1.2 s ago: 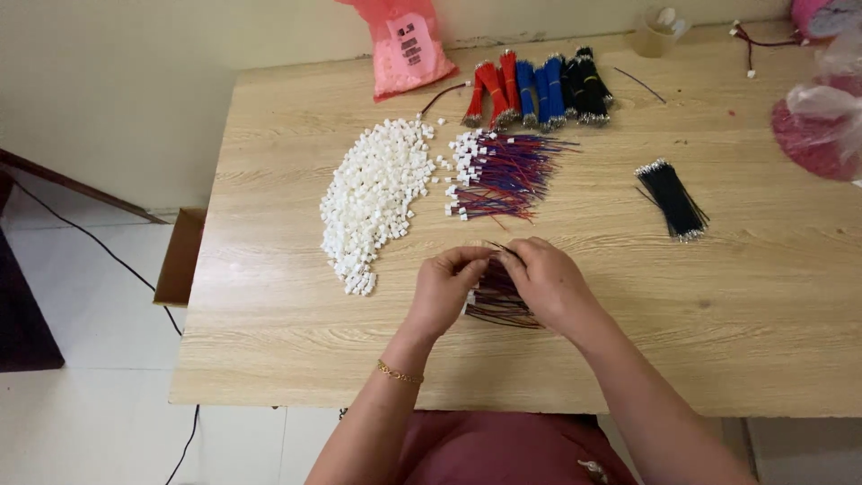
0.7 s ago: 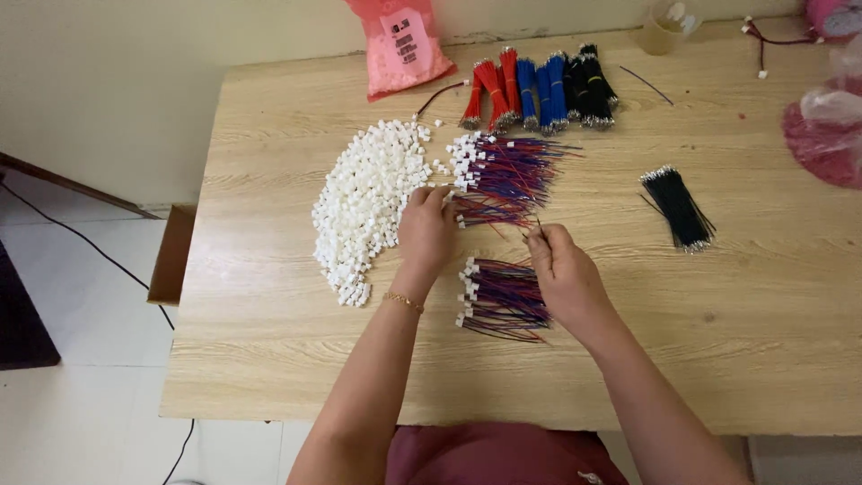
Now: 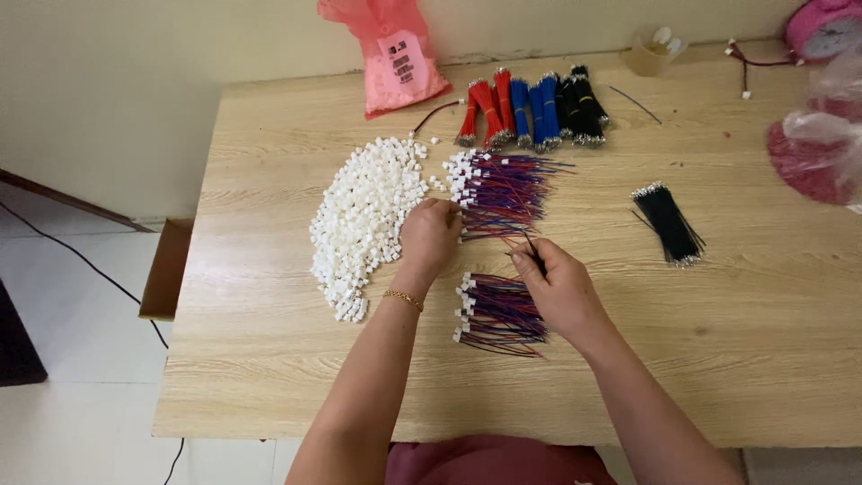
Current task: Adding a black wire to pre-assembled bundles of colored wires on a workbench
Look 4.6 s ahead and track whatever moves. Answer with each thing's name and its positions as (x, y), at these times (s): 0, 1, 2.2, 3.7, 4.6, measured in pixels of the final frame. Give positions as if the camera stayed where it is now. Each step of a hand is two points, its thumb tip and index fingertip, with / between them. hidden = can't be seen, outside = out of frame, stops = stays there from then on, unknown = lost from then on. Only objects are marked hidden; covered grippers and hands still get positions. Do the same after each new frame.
red and blue wire assembly with white connector: (490, 233) (493, 256) (499, 290) hidden hidden
red and blue wire assembly with white connector: hidden hidden hidden (469, 214) (488, 290)
small bunch of loose black wires: (535, 255) (532, 285) (511, 280) (530, 262) (518, 299)
left hand: (459, 222)/(457, 213) (453, 268)/(454, 253) (484, 293)/(489, 282) (433, 221)/(437, 209) (464, 288)/(473, 277)
right hand: (516, 253)/(514, 254) (510, 289)/(511, 283) (509, 289)/(507, 289) (518, 262)/(513, 257) (496, 298)/(495, 294)

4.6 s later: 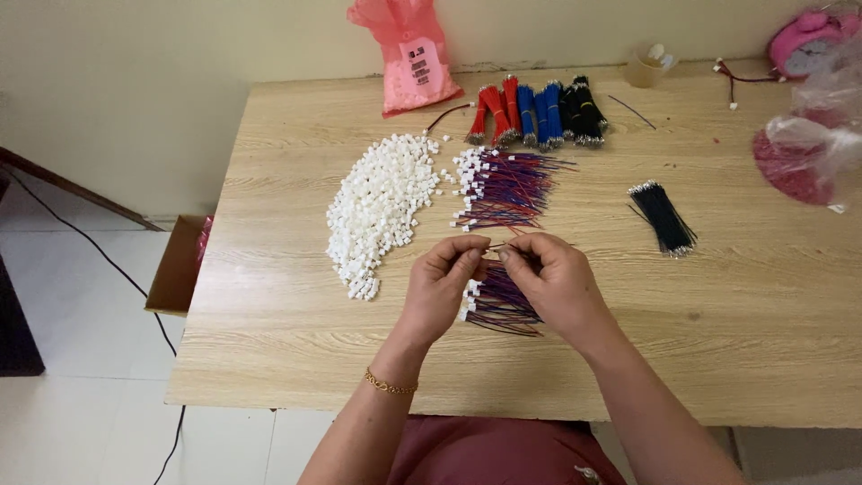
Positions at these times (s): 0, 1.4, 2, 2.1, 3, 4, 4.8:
red and blue wire assembly with white connector: hidden hidden hidden hidden (492, 219) (494, 240) (503, 257)
small bunch of loose black wires: (525, 256) (523, 257) (523, 257) (525, 257) (531, 237) (532, 252) (530, 262)
left hand: (475, 251)/(483, 242) (482, 256)/(488, 247) (497, 265)/(499, 250) (473, 243)/(476, 234) (461, 225)/(461, 216) (475, 235)/(478, 228) (487, 256)/(492, 246)
right hand: (505, 254)/(504, 252) (502, 255)/(505, 254) (509, 255)/(511, 255) (514, 252)/(514, 251) (521, 232)/(517, 234) (514, 248)/(511, 247) (511, 257)/(513, 261)

